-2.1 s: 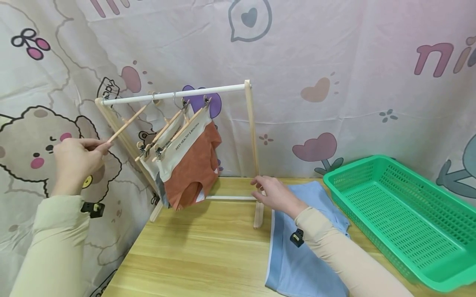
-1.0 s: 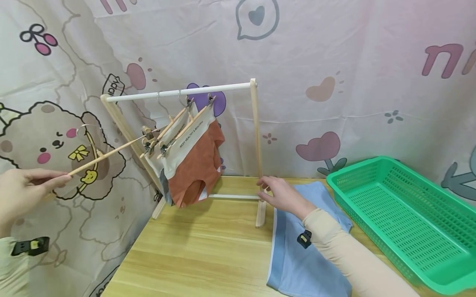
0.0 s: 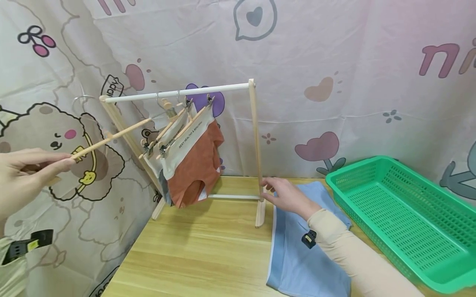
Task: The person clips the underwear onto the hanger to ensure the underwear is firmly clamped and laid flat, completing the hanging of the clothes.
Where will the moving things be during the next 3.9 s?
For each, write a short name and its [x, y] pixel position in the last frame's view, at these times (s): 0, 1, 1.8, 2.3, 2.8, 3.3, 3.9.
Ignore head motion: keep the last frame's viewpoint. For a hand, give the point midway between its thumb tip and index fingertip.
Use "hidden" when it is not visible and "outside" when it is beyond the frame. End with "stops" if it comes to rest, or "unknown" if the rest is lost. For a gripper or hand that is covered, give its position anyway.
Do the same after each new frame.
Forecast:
wooden clip hanger: [112, 138] [237, 178] [264, 223] [266, 225] stops
light blue boxer briefs: [306, 245] [306, 245] [306, 245] [306, 245] [306, 245] [310, 231] [310, 231]
left hand: [64, 158] [206, 199] [251, 243] [260, 252] [259, 252] [253, 262] [269, 284]
right hand: [257, 192] [278, 200] [275, 200] [268, 205] [270, 238] [270, 263] [269, 263]

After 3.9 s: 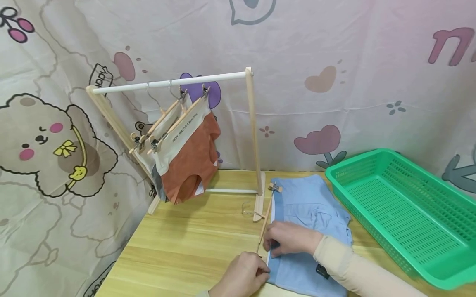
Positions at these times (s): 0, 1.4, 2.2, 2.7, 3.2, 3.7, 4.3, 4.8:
light blue boxer briefs: [309, 228] [307, 226] [308, 226] [308, 226] [308, 226] [308, 226] [308, 225] [307, 243]
left hand: [266, 280] [251, 265] [246, 257] [245, 265] [244, 258] [248, 257] [253, 259] [254, 269]
right hand: [267, 259] [265, 259] [262, 259] [265, 260] [265, 261] [264, 259] [261, 257] [262, 240]

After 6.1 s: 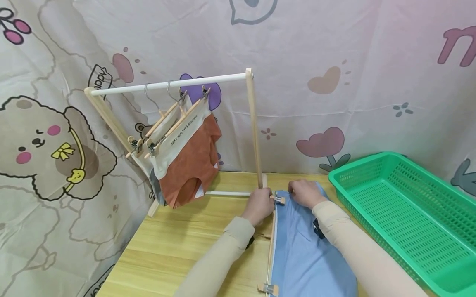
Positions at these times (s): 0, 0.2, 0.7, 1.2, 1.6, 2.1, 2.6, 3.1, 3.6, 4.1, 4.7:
wooden clip hanger: [271, 239] [271, 244] [269, 245] [266, 245] [264, 244] [262, 242] [263, 239] stops
left hand: [269, 201] [266, 204] [259, 206] [257, 203] [255, 205] [251, 205] [251, 200] [251, 198] stops
right hand: [285, 194] [276, 194] [269, 201] [269, 197] [268, 195] [267, 194] [268, 192] [268, 191] stops

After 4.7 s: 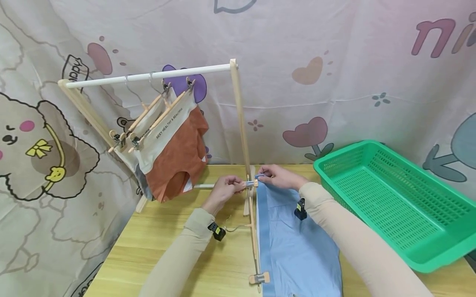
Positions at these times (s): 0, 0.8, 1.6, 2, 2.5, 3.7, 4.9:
wooden clip hanger: [253, 226] [254, 223] [255, 224] [256, 222] [255, 221] [253, 214] [220, 175]
light blue boxer briefs: [296, 236] [295, 237] [297, 234] [296, 233] [296, 233] [290, 233] [225, 211]
left hand: [241, 186] [243, 183] [244, 184] [244, 182] [244, 183] [246, 255] [180, 204]
right hand: [254, 180] [253, 176] [254, 176] [254, 174] [252, 175] [258, 170] [261, 154]

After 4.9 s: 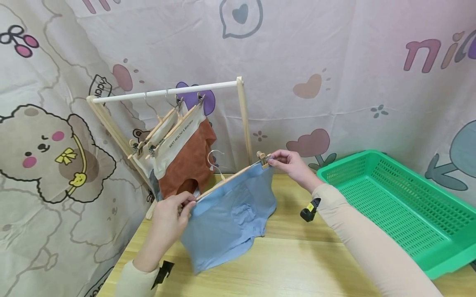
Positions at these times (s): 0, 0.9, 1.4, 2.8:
wooden clip hanger: [226, 180] [216, 168] [206, 158] [188, 117]
light blue boxer briefs: [231, 214] [221, 203] [213, 195] [195, 159]
left hand: [190, 206] [173, 189] [162, 179] [151, 139]
right hand: [265, 162] [261, 155] [265, 159] [282, 174]

